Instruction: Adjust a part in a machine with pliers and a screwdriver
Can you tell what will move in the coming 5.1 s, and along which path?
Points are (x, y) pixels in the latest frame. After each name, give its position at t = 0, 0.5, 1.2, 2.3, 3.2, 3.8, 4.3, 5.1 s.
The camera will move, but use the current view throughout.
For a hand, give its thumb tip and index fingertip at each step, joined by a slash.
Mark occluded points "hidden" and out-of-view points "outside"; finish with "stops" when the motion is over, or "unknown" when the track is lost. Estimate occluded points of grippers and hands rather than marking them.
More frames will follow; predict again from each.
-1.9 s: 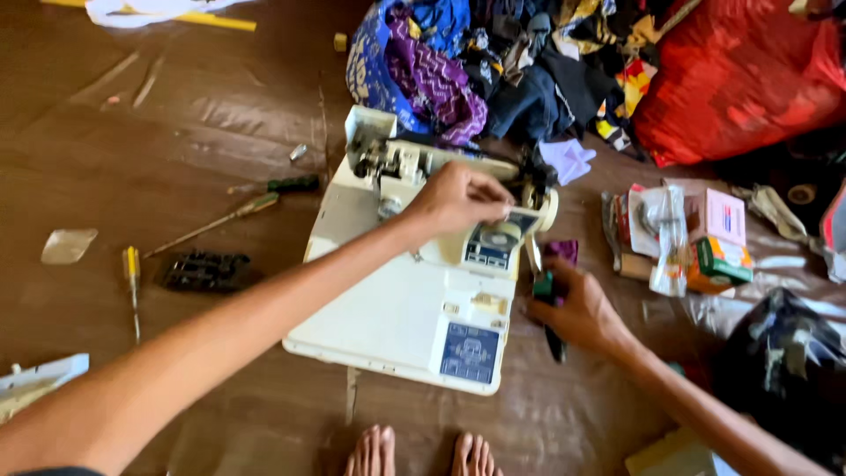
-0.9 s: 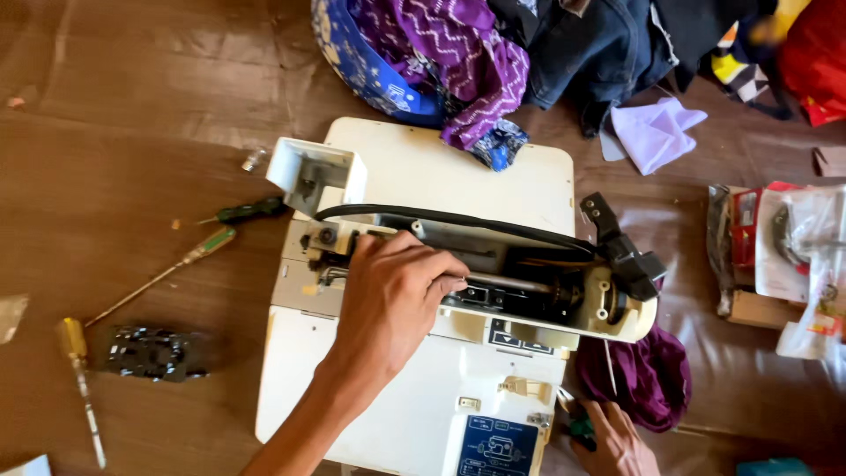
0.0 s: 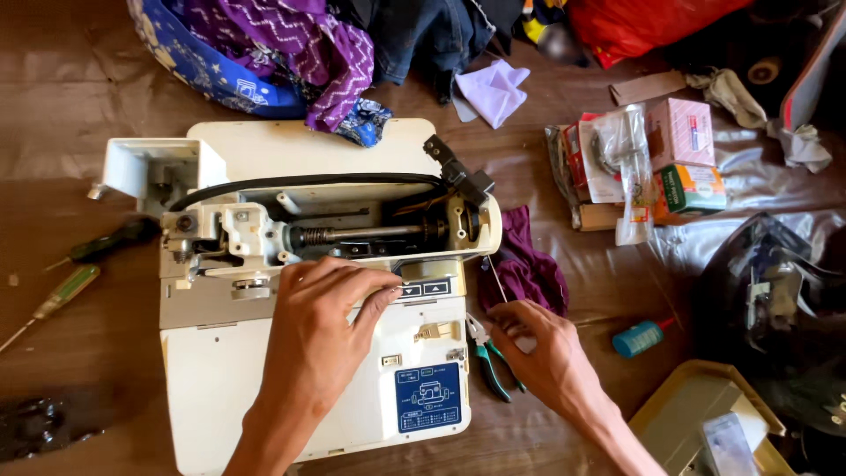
small metal spring: hidden (309, 216) (321, 224) (323, 229) (313, 237) stops
left hand: (398, 298)/(394, 283) (314, 237)/(304, 219) (311, 225)/(306, 208) (311, 229)/(315, 228) (301, 248)/(306, 243) (307, 244)/(307, 247) (308, 246)/(307, 248) (306, 240)/(305, 245)
right hand: (489, 329)/(489, 318) (333, 231)/(314, 213) (331, 231)/(329, 219) (333, 240)/(326, 234) (327, 237)/(316, 238) (331, 235)/(316, 238) (331, 240)/(324, 231) (331, 243)/(321, 228)

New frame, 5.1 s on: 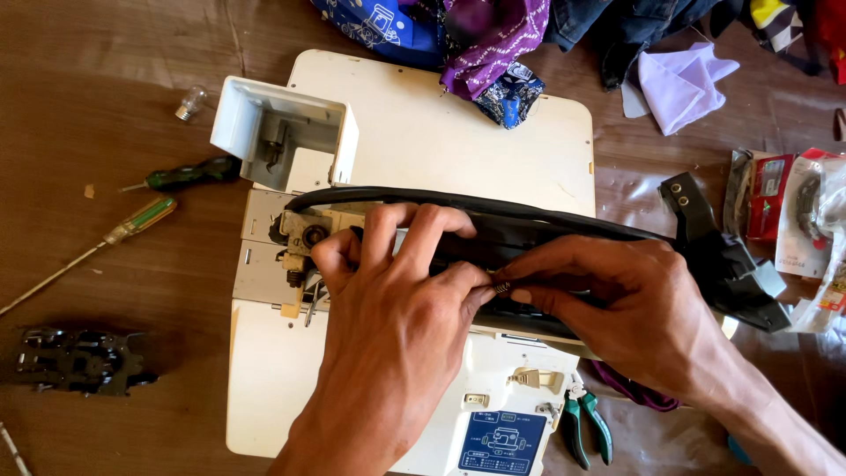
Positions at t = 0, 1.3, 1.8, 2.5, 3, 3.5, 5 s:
left hand: (486, 288)/(481, 294) (423, 297)/(461, 305) (427, 317)/(449, 327) (485, 325)/(463, 341) (471, 286)/(459, 298) (481, 292)/(459, 301) (501, 297)/(466, 296)
right hand: (517, 299)/(507, 272) (526, 305)/(520, 321) (499, 304)/(504, 297) (503, 304)/(494, 282) (506, 296)/(541, 300) (504, 297)/(529, 299) (527, 300)/(512, 294)

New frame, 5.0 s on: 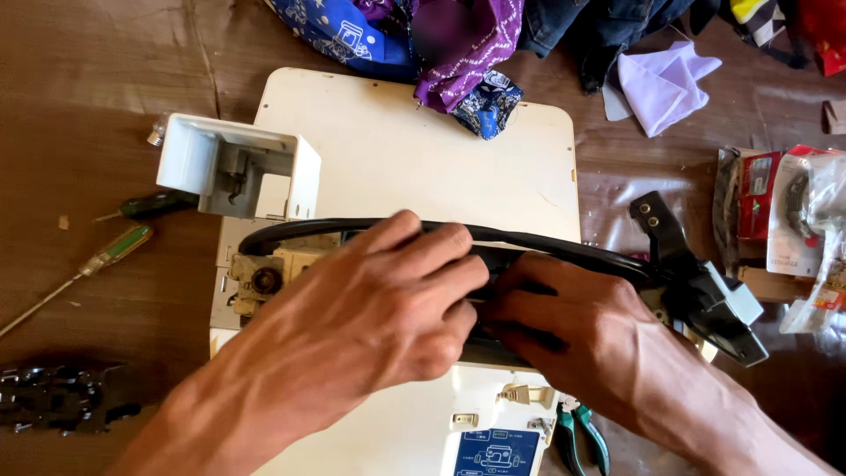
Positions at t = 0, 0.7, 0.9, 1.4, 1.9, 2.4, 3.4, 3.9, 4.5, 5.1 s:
clear-handled screwdriver: hidden (669, 401) (669, 401) (588, 297) (744, 414) outside (670, 334) (661, 345) (626, 342) (634, 381)
left hand: (463, 329)/(428, 330) (546, 398)/(541, 350) (648, 466)/(642, 398) outside outside/(637, 451) (452, 391)/(456, 357) (504, 370)/(445, 328) (507, 373)/(458, 331) stops
right hand: (495, 328)/(478, 322) (708, 452)/(722, 442) (808, 450)/(799, 431) (585, 273)/(593, 268) (755, 411)/(768, 373) outside (662, 322)/(643, 327) (657, 341)/(638, 349) (629, 340)/(599, 348) (629, 364)/(606, 377)

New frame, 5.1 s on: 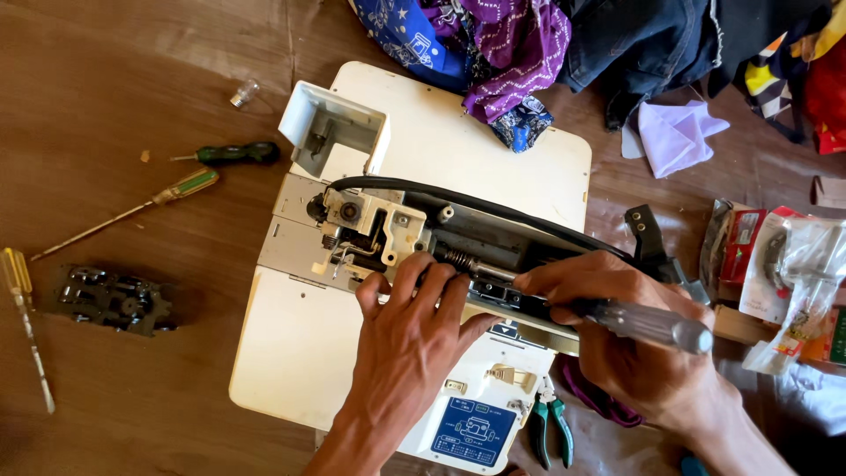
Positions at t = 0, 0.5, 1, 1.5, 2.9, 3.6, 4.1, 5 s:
clear-handled screwdriver: (582, 307) (581, 311) (580, 296) (563, 298) (591, 259) (616, 282) stops
left hand: (494, 327)/(457, 286) (496, 326)/(459, 286) (495, 325)/(455, 287) (496, 324)/(457, 285) (491, 322)/(458, 282) (492, 319)/(449, 278) (475, 316)/(447, 276) (482, 319)/(447, 286)
right hand: (579, 291)/(563, 293) (574, 293)/(564, 295) (584, 281)/(561, 284) (575, 277)/(541, 283) (588, 260)/(559, 257) (602, 277)/(592, 276) (594, 272)/(591, 273) (586, 282)/(587, 275)

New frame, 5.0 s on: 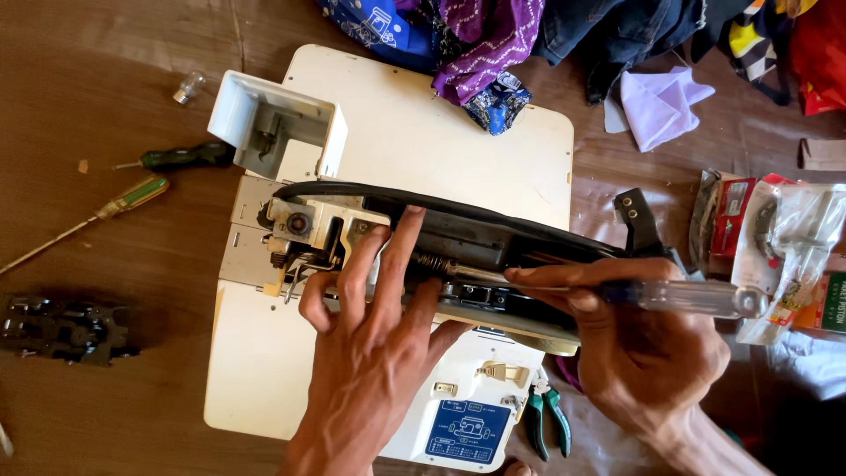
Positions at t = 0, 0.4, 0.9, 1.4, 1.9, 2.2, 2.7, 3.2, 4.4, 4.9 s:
clear-handled screwdriver: (608, 291) (636, 285) (582, 342) (588, 298) (594, 300) (581, 325) (577, 327) (595, 276) (562, 362) (584, 332)
left hand: (465, 329)/(422, 297) (468, 332)/(420, 295) (463, 328)/(418, 309) (465, 330)/(418, 317) (458, 336)/(419, 302) (465, 328)/(420, 301) (468, 319)/(418, 304) (463, 315)/(418, 305) (451, 330)/(414, 308) (448, 325)/(411, 308)
right hand: (578, 294)/(578, 285) (609, 276)/(614, 267) (556, 326)/(556, 328) (557, 293)/(565, 286) (560, 302)/(571, 295) (547, 320)/(561, 305) (549, 325)/(569, 318) (546, 279)/(561, 279) (534, 355)/(538, 350) (552, 314)/(557, 324)

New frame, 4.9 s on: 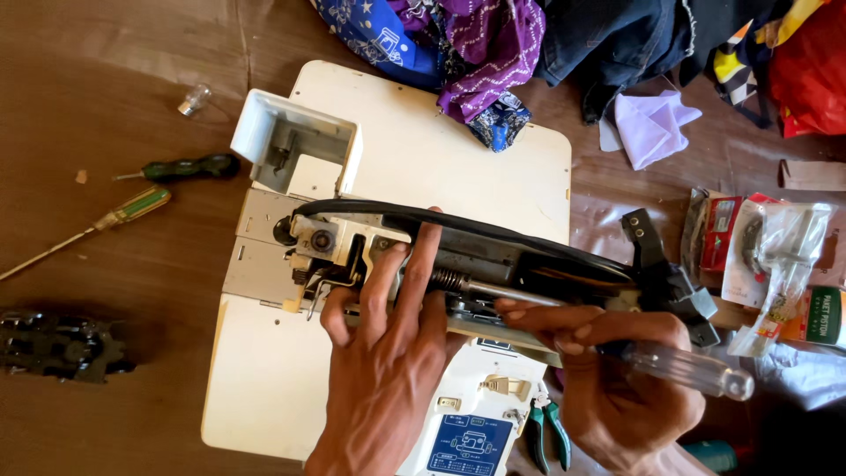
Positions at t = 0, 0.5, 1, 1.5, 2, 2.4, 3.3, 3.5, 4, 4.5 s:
clear-handled screwdriver: (608, 348) (618, 355) (658, 358) (713, 350) (743, 379) (700, 363) (663, 347) (663, 375) (638, 364) (715, 393)
left hand: (462, 339)/(426, 322) (462, 343)/(434, 316) (497, 347)/(451, 308) (467, 329)/(472, 312) (477, 333)/(466, 309) (435, 354)/(439, 307) (456, 317)/(443, 317) (449, 316)/(449, 325) (441, 304)/(451, 315) (471, 309)/(472, 291)
right hand: (575, 330)/(583, 340) (584, 336)/(594, 348) (616, 343)/(630, 347) (674, 337)/(698, 332) (699, 343)/(730, 359) (651, 344)/(664, 349) (628, 339)/(630, 343) (623, 364)/(641, 367) (610, 360)/(616, 359) (665, 368)/(677, 375)

